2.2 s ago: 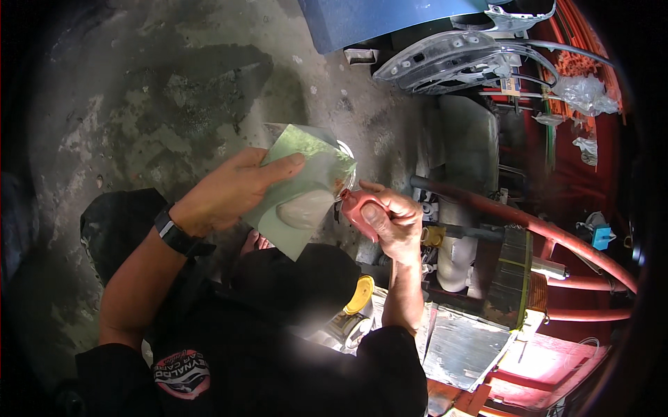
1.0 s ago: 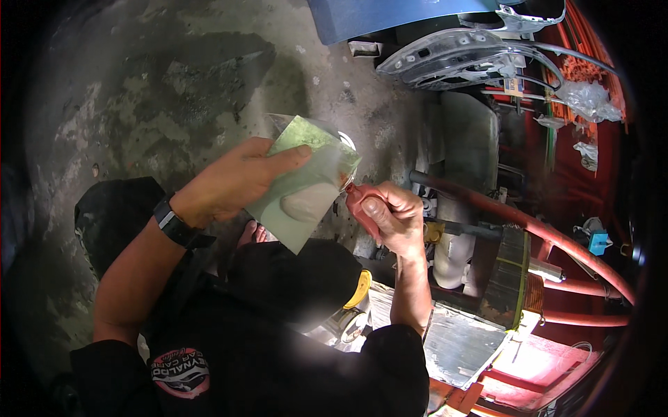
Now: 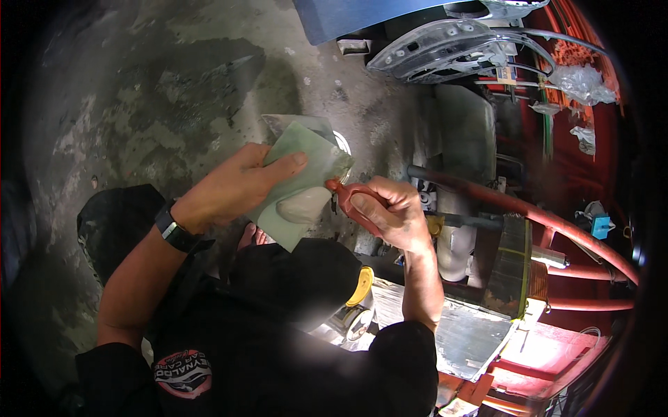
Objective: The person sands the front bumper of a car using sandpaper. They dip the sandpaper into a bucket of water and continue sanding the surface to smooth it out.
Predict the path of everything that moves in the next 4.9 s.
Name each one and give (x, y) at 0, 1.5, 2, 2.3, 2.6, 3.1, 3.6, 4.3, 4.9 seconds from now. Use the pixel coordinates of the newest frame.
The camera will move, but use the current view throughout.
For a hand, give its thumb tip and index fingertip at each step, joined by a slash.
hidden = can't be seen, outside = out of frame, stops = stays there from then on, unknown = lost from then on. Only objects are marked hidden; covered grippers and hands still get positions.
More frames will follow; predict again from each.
metal putty plate with filler: (299, 186) (314, 178) (302, 174) (298, 154) (280, 123) (209, 90) (140, 112) hidden hidden
metal putty spreader: (280, 124) (314, 125) (320, 115) (325, 97) (299, 74) (217, 29) (168, 35) hidden hidden
red hardener tube: (357, 203) (347, 196) (379, 203) (375, 270) hidden hidden hidden hidden hidden
left hand: (305, 162)/(309, 176) (317, 173)/(299, 177) (296, 148)/(295, 163) (293, 125)/(301, 145) (272, 105)/(283, 113) (181, 82)/(202, 81) (102, 91)/(134, 84) unknown
right hand: (356, 198)/(349, 202) (345, 204)/(355, 200) (374, 205)/(380, 204) (381, 259)/(378, 257) (366, 275)/(363, 279) (429, 190)/(398, 174) unknown

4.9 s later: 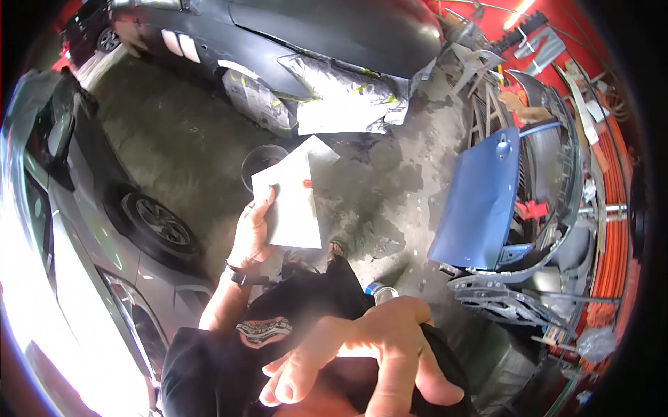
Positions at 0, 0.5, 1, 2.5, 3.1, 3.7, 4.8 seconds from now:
metal putty plate with filler: (289, 200) (303, 204) (317, 198) (246, 155) (259, 138) (267, 131) (273, 134)
metal putty spreader: (311, 154) (325, 151) (353, 150) (276, 135) (308, 123) (316, 109) (302, 128)
left hand: (269, 188)/(283, 188) (284, 187)/(294, 187) (298, 179)/(312, 181) (230, 154)/(241, 148) (250, 135)/(257, 140) (255, 127)/(268, 127) (261, 129)/(278, 125)
right hand: (461, 393)/outside (468, 230)/(418, 238) (365, 146)/(354, 142) (298, 142)/(272, 132) (324, 117)/(318, 118) (320, 120)/(307, 105) (309, 154)/(293, 129)

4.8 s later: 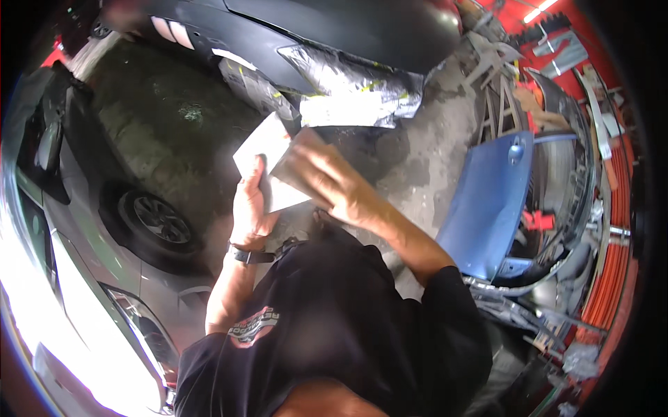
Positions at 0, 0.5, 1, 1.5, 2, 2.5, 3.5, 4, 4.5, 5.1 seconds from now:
metal putty plate with filler: (269, 162) (345, 136) (464, 117) (490, 83) (486, 34) (500, 42) (487, 14) (492, 24) (487, 17) (492, 13)
metal putty spreader: (303, 164) (406, 156) (499, 126) (508, 92) (508, 69) (511, 47) (498, 18) (495, 19) (499, 27) (495, 11)
left hand: (255, 158)/(275, 149) (339, 121)/(347, 134) (465, 105)/(462, 112) (488, 71)/(483, 85) (482, 27)/(484, 38) (497, 36)/(498, 39) (487, 11)/(487, 17) (491, 20)/(491, 25) (486, 14)/(488, 21) (490, 10)/(489, 10)
right hand: (311, 192)/(292, 168) (408, 173)/(405, 145) (496, 143)/(493, 120) (507, 101)/(504, 86) (509, 76)/(505, 66) (512, 51)/(510, 41) (501, 22)/(497, 15) (499, 25)/(495, 17) (505, 33)/(502, 30) (496, 16)/(496, 9)

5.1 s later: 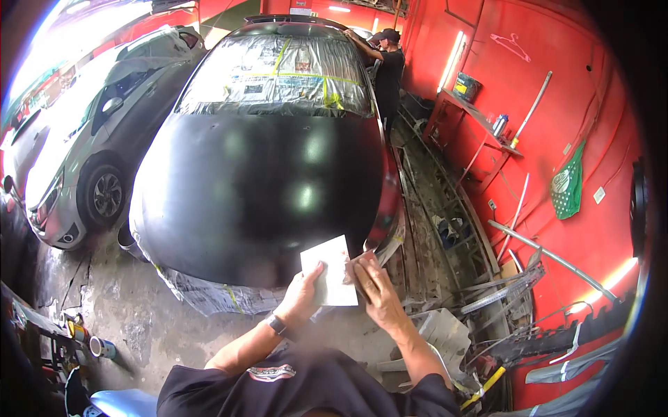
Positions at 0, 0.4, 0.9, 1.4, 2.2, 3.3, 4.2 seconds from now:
metal putty plate with filler: (329, 272) (318, 268) (316, 274) (325, 279) (335, 265) (327, 265) (329, 255)
metal putty spreader: (363, 273) (361, 284) (349, 284) (368, 276) (368, 283) (362, 277) (359, 293)
left hand: (319, 261)/(330, 263) (311, 261)/(318, 273) (311, 265)/(322, 274) (318, 267)/(325, 282) (318, 250)/(336, 251) (321, 256)/(329, 267) (315, 247)/(321, 263)
right hand: (368, 288)/(358, 267) (366, 299)/(354, 280) (356, 298)/(341, 280) (373, 292)/(359, 274) (363, 294)/(362, 272) (365, 293)/(353, 273) (364, 313)/(347, 303)

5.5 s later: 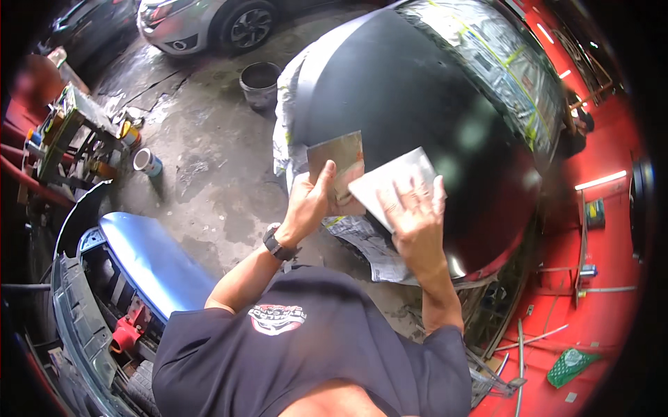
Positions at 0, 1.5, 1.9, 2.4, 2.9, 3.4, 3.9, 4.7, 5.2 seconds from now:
metal putty plate with filler: (337, 172) (178, 34) (185, 12) outside outside outside outside outside outside
metal putty spreader: (395, 187) (179, 13) (209, 16) (241, 2) outside outside outside outside outside
left hand: (332, 163)/(347, 171) (168, 37)/(180, 31) (177, 10)/(186, 9) outside outside outside outside outside outside
right hand: (391, 210)/(378, 186) (184, 22)/(177, 9) (209, 23)/(205, 16) outside/(243, 1) outside outside outside outside outside

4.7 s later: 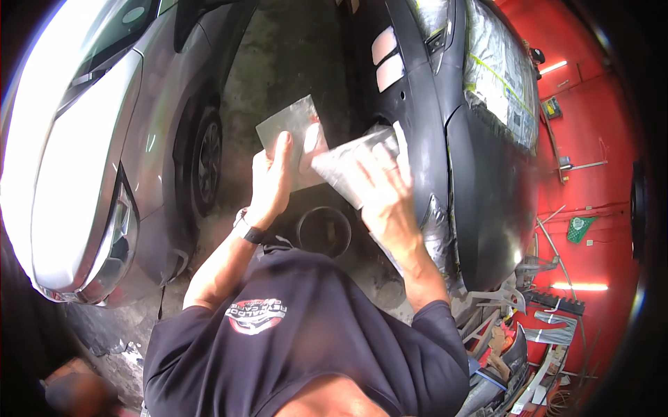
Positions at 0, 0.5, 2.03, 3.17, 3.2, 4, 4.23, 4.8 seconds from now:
metal putty plate with filler: (294, 144) (297, 147) (284, 143) (329, 20) (328, 15) outside outside outside
metal putty spreader: (356, 167) (345, 164) (324, 162) (350, 10) (347, 10) outside outside outside
left hand: (290, 134)/(297, 155) (289, 137)/(295, 161) (272, 135)/(288, 137) (323, 13)/(337, 19) (324, 10)/(337, 16) outside outside outside
right hand: (362, 185)/(349, 159) (365, 181)/(342, 156) (338, 179)/(320, 151) (348, 21)/(350, 3) (349, 22)/(348, 3) outside outside outside

